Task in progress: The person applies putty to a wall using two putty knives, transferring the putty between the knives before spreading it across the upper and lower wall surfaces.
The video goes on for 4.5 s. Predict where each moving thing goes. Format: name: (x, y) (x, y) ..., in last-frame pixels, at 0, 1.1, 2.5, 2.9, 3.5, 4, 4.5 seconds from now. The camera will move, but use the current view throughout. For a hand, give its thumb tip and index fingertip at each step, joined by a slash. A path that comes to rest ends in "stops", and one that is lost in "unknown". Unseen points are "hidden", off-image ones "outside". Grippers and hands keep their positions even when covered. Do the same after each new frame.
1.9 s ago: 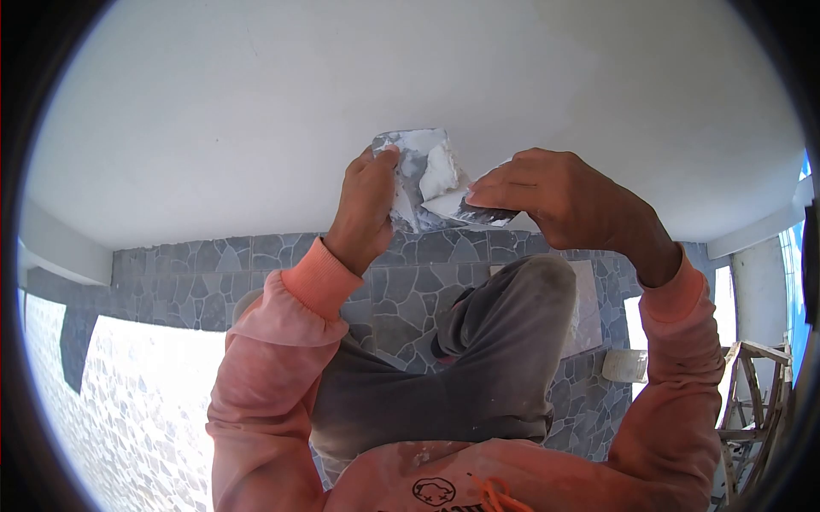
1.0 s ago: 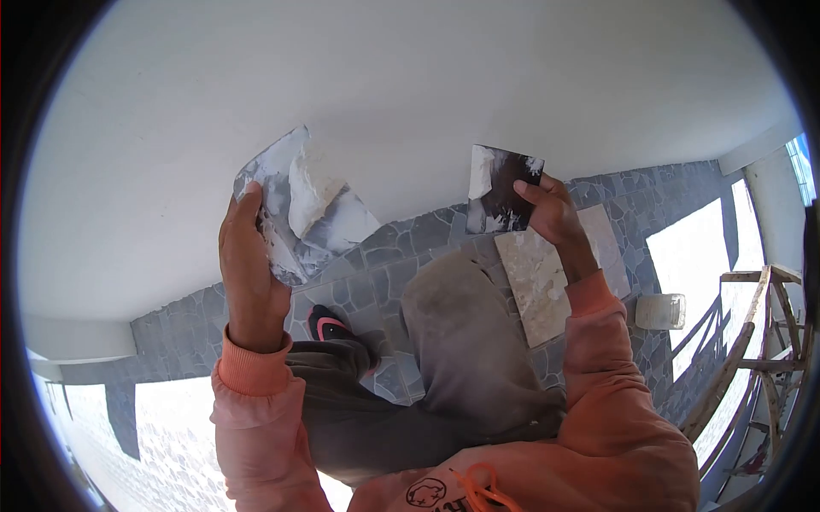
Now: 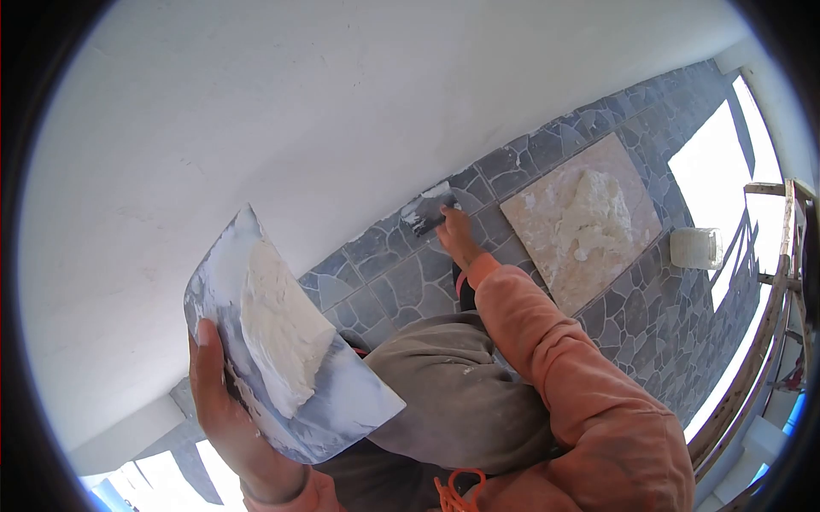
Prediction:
wide silver putty knife: (279, 343) (280, 354) (231, 375) (252, 357) (266, 337) (258, 354) (244, 367)
dark steel putty knife: (430, 210) (416, 203) (374, 168) (449, 218) (432, 197) (430, 189) (420, 179)
left hand: (194, 329)/(230, 299) (187, 346)/(222, 305) (148, 382)/(171, 328) (159, 356)/(195, 307) (166, 331)/(194, 291) (164, 358)/(192, 311) (155, 376)/(177, 318)
right hand: (436, 223)/(441, 209) (421, 206)/(425, 191) (423, 141)/(409, 131) (466, 209)/(463, 203) (446, 185)/(443, 182) (446, 175)/(446, 170) (443, 156)/(440, 152)

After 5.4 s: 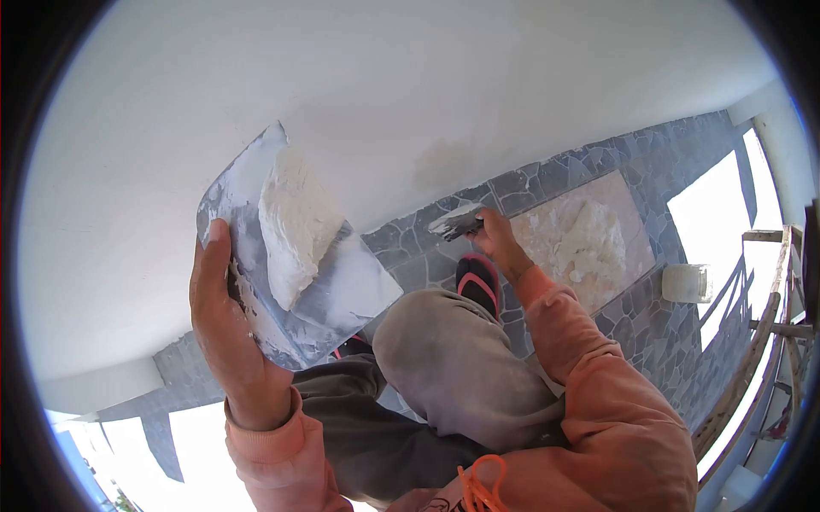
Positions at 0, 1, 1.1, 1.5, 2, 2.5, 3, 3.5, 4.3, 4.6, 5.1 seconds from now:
wide silver putty knife: (292, 250) (296, 250) (297, 250) (290, 254) (284, 251) (293, 251) (293, 251) (291, 250) (280, 219) (277, 220) (263, 241)
dark steel putty knife: (457, 221) (442, 201) (442, 200) (439, 183) (456, 182) (444, 211) (438, 211) (440, 215) (380, 278) (361, 302) (459, 236)
left hand: (206, 230)/(244, 205) (208, 219)/(242, 207) (209, 227)/(241, 210) (209, 258)/(229, 204) (213, 249)/(230, 204) (222, 249)/(238, 202) (207, 233)/(242, 206) (219, 239)/(241, 201) (197, 240)/(226, 202) (194, 245)/(222, 202) (176, 254)/(206, 215)
right hand: (477, 212)/(472, 207) (453, 192)/(450, 187) (455, 190)/(451, 185) (461, 169)/(455, 166) (491, 169)/(479, 160) (463, 201)/(461, 196) (456, 203)/(452, 192) (458, 207)/(453, 198) (417, 307)/(367, 289) (388, 331)/(341, 313) (475, 230)/(469, 218)

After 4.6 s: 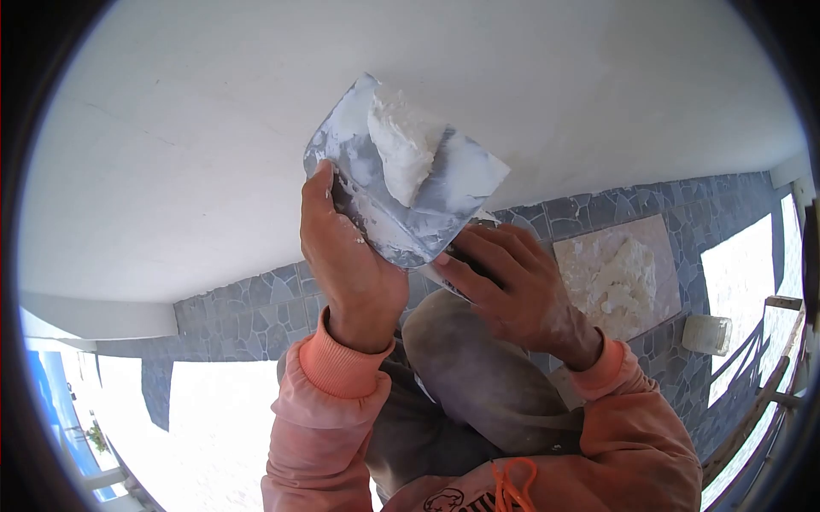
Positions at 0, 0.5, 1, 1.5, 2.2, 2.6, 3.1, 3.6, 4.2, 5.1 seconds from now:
wide silver putty knife: (402, 170) (382, 185) (388, 192) (391, 194) (384, 187) (388, 179) (451, 197) (465, 220) (414, 177) (383, 182)
dark steel putty knife: (459, 256) (515, 243) (509, 217) (506, 213) (528, 175) (555, 149) (638, 160) (543, 234) (524, 232) (563, 215)
left hand: (321, 167)/(349, 144) (303, 169)/(330, 150) (322, 168)/(335, 153) (326, 173)/(332, 160) (301, 166)/(333, 146) (311, 163)/(339, 142) (403, 160)/(434, 152) (413, 175)/(450, 169) (360, 142)/(396, 133) (318, 159)/(341, 152)
right hand: (471, 290)/(444, 259) (531, 240)/(526, 229) (525, 213)/(521, 211) (505, 219)/(518, 208) (555, 166)/(546, 163) (592, 144)/(578, 136) (652, 190)/(643, 159) (520, 275)/(516, 213) (564, 258)/(538, 226) (580, 220)/(565, 205)

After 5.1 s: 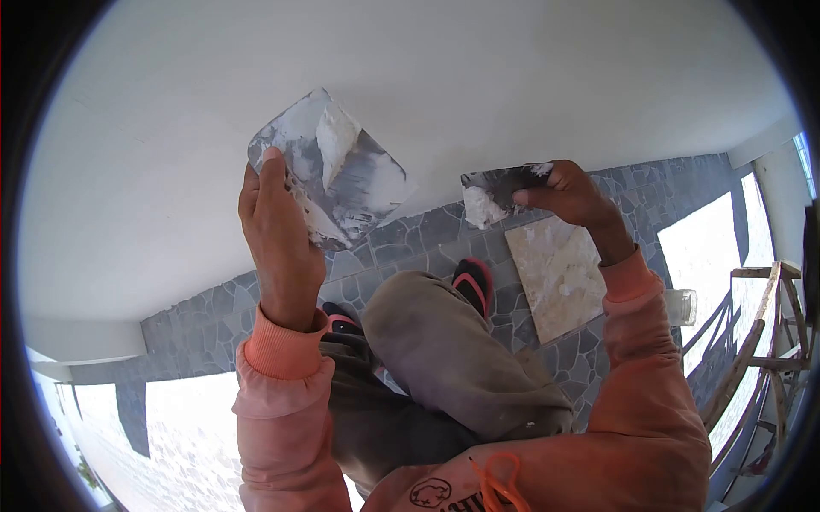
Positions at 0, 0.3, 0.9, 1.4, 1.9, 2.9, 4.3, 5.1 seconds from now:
wide silver putty knife: (329, 169) (324, 180) (310, 195) (310, 196) (308, 193) (292, 184) (308, 192) (313, 189)
dark steel putty knife: (502, 193) (465, 231) (427, 226) (418, 219) (419, 204) (423, 154) (428, 199) (444, 220)
left hand: (272, 150)/(293, 145) (261, 151)/(274, 146) (236, 179)/(243, 170) (238, 177)/(242, 171) (230, 178)/(242, 163) (218, 169)/(245, 153) (256, 193)/(237, 163) (244, 178)/(240, 154)
right hand: (519, 197)/(504, 184) (474, 228)/(467, 221) (436, 223)/(437, 221) (423, 227)/(427, 214) (433, 194)/(434, 191) (457, 146)/(444, 137) (441, 192)/(439, 188) (460, 214)/(455, 210)

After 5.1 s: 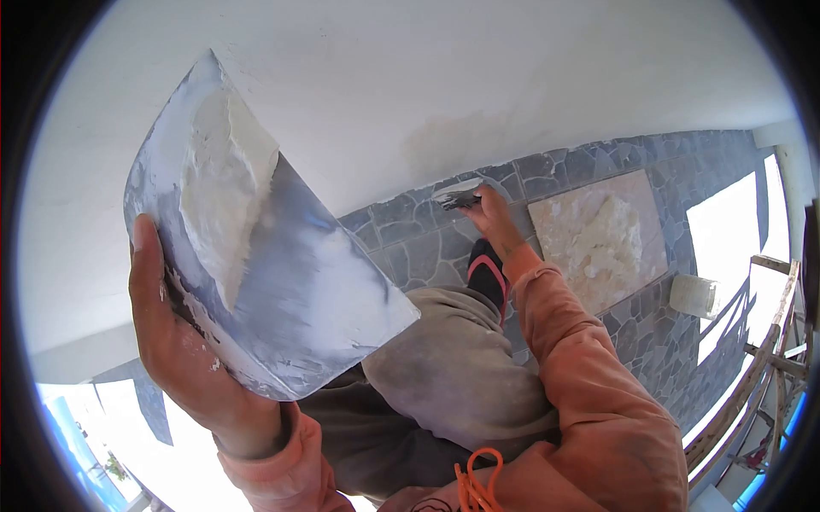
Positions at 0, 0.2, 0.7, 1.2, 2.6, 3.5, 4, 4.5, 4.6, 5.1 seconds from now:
wide silver putty knife: (256, 239) (258, 237) (260, 243) (230, 250) (244, 247) (253, 237) (250, 229) (361, 219) (385, 225) (418, 213)
dark steel putty knife: (459, 195) (453, 186) (450, 166) (451, 113) (437, 170) (451, 178) (470, 129) (643, 154) (653, 209) (531, 213)
left hand: (148, 266)/(145, 215) (184, 266)/(154, 219) (149, 266)/(143, 213) (118, 273)/(146, 197) (165, 276)/(138, 223) (168, 273)/(144, 221) (151, 260)/(170, 197) (268, 188)/(320, 157) (296, 181)/(356, 148) (321, 167)/(379, 142)
right hand: (477, 188)/(471, 183) (469, 178)/(464, 174) (470, 157)/(465, 151) (500, 95)/(474, 86) (462, 162)/(452, 153) (464, 170)/(459, 165) (510, 118)/(494, 109) (642, 227)/(630, 221) (614, 290)/(651, 239) (548, 233)/(502, 198)

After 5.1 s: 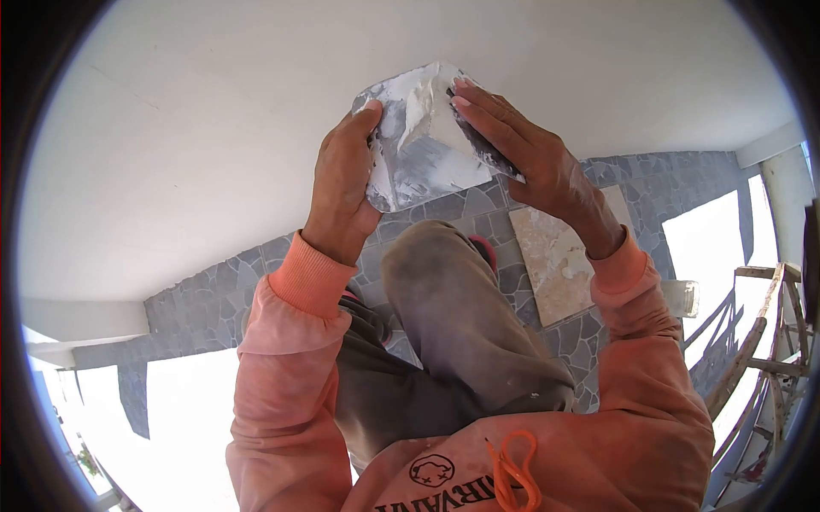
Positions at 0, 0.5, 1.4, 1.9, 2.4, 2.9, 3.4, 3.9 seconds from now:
wide silver putty knife: (420, 138) (398, 113) (460, 108) (470, 128) (437, 131) (351, 131) (356, 114) (351, 119)
dark steel putty knife: (479, 128) (562, 154) (476, 153) (499, 149) (495, 143) (502, 172) (422, 211) (413, 210)
left hand: (374, 104)/(403, 101) (353, 82)/(366, 72) (421, 137)/(435, 99) (398, 175)/(468, 116) (369, 167)/(429, 117) (319, 168)/(340, 126) (327, 149)/(336, 111) (327, 152)/(335, 117)
right hand: (498, 156)/(458, 102) (570, 170)/(565, 152) (518, 138)/(495, 127) (537, 133)/(522, 124) (544, 135)/(513, 115) (537, 174)/(508, 150) (430, 211)/(429, 206) (419, 210)/(418, 208)

